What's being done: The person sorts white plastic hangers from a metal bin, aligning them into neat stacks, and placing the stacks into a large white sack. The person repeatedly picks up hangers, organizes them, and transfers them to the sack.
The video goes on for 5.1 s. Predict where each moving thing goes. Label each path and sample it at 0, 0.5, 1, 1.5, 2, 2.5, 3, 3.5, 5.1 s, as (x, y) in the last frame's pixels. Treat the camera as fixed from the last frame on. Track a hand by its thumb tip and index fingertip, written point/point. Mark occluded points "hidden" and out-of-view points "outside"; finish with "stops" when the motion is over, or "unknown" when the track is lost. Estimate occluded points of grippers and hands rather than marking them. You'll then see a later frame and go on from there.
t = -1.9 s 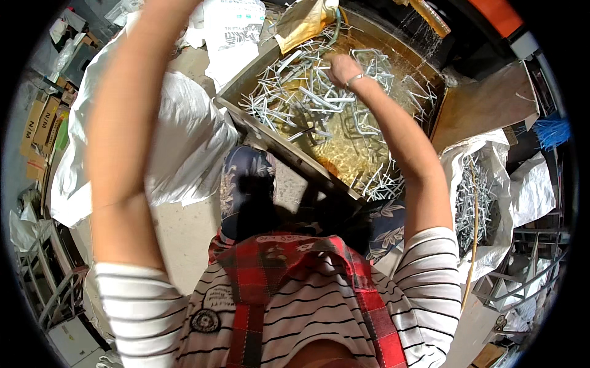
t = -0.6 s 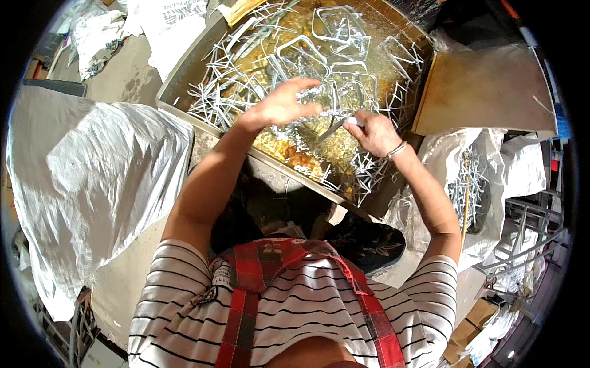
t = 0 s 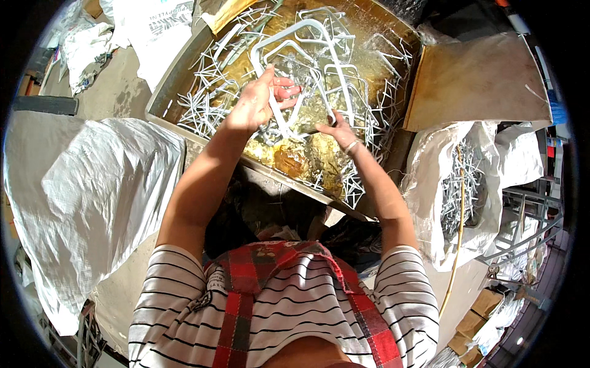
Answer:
bunch of white plastic hangers: (297, 78) (218, 67) (264, 63) (201, 76) (247, 95) (271, 101) (286, 84) (228, 61) (212, 58)
left hand: (267, 65)/(288, 83) (231, 47)/(236, 65) (290, 75)/(295, 79) (213, 56)/(215, 53) (267, 79)/(263, 86) (253, 70)/(256, 71) (301, 93)/(302, 87) (251, 63)/(248, 63) (245, 57)/(241, 52)
right hand: (320, 120)/(330, 112) (356, 107)/(362, 107) (341, 95)/(350, 93) (283, 95)/(296, 79) (298, 106)/(305, 100) (331, 138)/(333, 135) (338, 89)/(342, 82) (309, 136)/(300, 119) (326, 70)/(329, 66)

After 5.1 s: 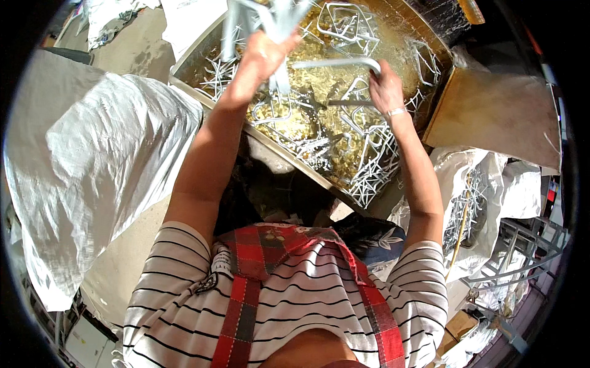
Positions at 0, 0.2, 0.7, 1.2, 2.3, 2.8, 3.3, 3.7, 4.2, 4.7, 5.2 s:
bunch of white plastic hangers: (263, 32) (289, 48) (214, 35) (273, 48) (303, 45) (231, 38) (222, 39) (223, 36) (269, 48) (268, 47) (295, 66)
left hand: (298, 40)/(293, 33) (308, 48)/(302, 42) (224, 12)/(227, 13) (285, 45)/(287, 36) (317, 62)/(313, 51) (235, 23)/(232, 22) (229, 23)/(217, 19) (244, 24)/(234, 26) (292, 47)/(285, 43) (296, 47)/(289, 44) (313, 68)/(310, 63)
right hand: (371, 73)/(375, 69) (342, 47)/(349, 31) (296, 120)/(291, 115) (345, 57)/(354, 50) (339, 51)/(345, 30) (344, 95)/(353, 95) (313, 69)/(321, 64) (297, 109)/(294, 99) (332, 113)/(337, 110) (317, 118)/(315, 113) (350, 97)/(347, 91)

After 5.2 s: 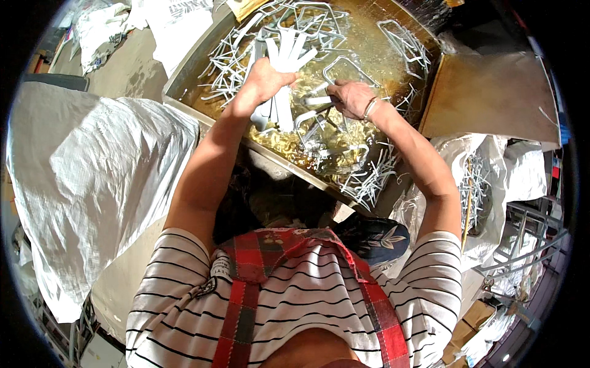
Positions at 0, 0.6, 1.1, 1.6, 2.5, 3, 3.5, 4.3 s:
bunch of white plastic hangers: (278, 74) (267, 72) (283, 80) (311, 80) (283, 68) (294, 64) (250, 43) (308, 82)
left hand: (295, 74)/(293, 70) (287, 75)/(282, 77) (296, 76)/(295, 73) (327, 78)/(323, 70) (246, 37)/(254, 38) (254, 35)/(265, 37) (206, 34)/(214, 32) (323, 82)/(320, 67)
right hand: (338, 98)/(334, 93) (311, 125)/(309, 118) (346, 99)/(340, 90) (364, 51)/(366, 39) (335, 159)/(336, 149) (334, 105)/(335, 90) (363, 128)/(364, 126) (346, 64)/(356, 30)

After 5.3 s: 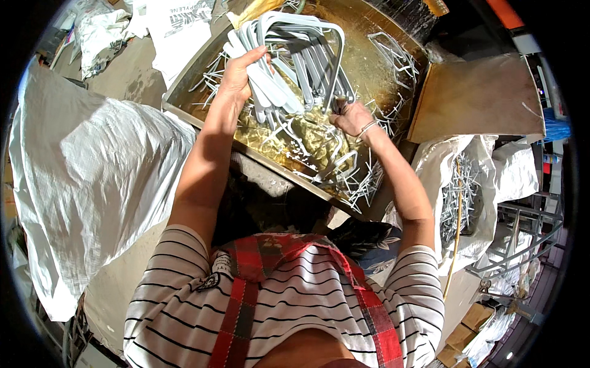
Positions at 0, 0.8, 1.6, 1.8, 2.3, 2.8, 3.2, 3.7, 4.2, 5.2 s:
bunch of white plastic hangers: (288, 66) (288, 68) (317, 73) (340, 93) (331, 101) (321, 100) (312, 115) (312, 109) (303, 112) (287, 115)
left hand: (261, 49)/(267, 51) (276, 48)/(275, 46) (326, 98)/(320, 73) (338, 137)/(338, 114) (321, 97)/(323, 94) (279, 61)/(300, 77) (311, 97)/(320, 95) (313, 89)/(320, 90) (304, 79)/(317, 83) (238, 83)/(284, 75)
right hand: (335, 118)/(340, 118) (290, 129)/(301, 128) (417, 119)/(407, 121) (375, 85)/(360, 82) (372, 105)/(368, 97) (356, 127)/(365, 108) (316, 181)/(315, 165) (343, 129)/(346, 131) (340, 147)/(332, 124) (307, 126)/(305, 122)

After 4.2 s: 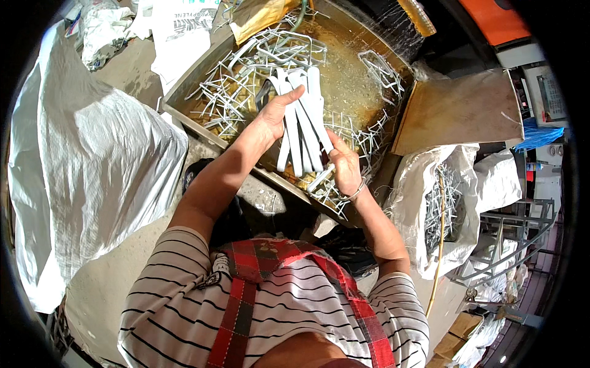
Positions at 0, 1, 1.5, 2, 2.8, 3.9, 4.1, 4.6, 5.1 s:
bunch of white plastic hangers: (301, 120) (286, 121) hidden (58, 181) (52, 175) hidden hidden hidden hidden
bunch of white plastic hangers: hidden hidden hidden hidden hidden (298, 145) (305, 151) (318, 141) (323, 139)
large white woven sack: (88, 161) (88, 161) (88, 161) (98, 173) (72, 182) (92, 166) stops
left hand: (304, 89)/(314, 94) (247, 86)/(288, 83) unknown
right hand: (333, 152)/(326, 132) (303, 133)/(301, 130) unknown

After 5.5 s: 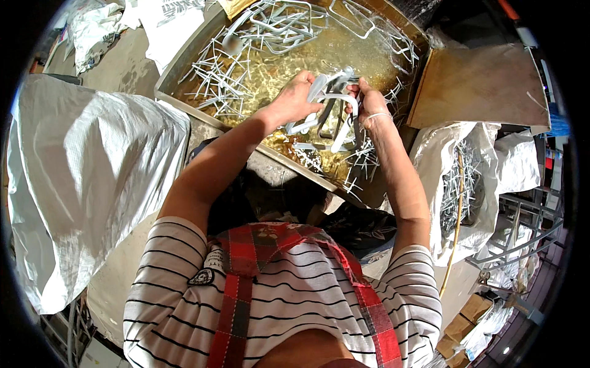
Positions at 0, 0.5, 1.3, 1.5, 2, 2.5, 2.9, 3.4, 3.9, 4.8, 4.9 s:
bunch of white plastic hangers: (332, 106) (322, 110) (311, 92) (281, 63) (229, 50) (221, 66) (214, 64) (225, 58) (281, 88) (238, 56) (243, 59)
left hand: (319, 107)/(316, 90) (303, 96)/(308, 96) (312, 71)/(309, 72) (262, 41)/(264, 49) (213, 40)/(222, 46) (214, 39)/(224, 40) (207, 37)/(220, 45) (262, 53)/(265, 52) (302, 65)/(303, 68) (243, 37)/(243, 29) (246, 36)/(246, 27)
right hand: (361, 78)/(350, 89) (410, 90)/(399, 96) (361, 53)/(356, 60) (338, 79)/(342, 91) (370, 93)/(370, 96) (327, 12)/(336, 9) (296, 52)/(299, 48) (353, 83)/(358, 76) (353, 81)/(374, 60) (326, 118)/(337, 119) (322, 118)/(337, 119)

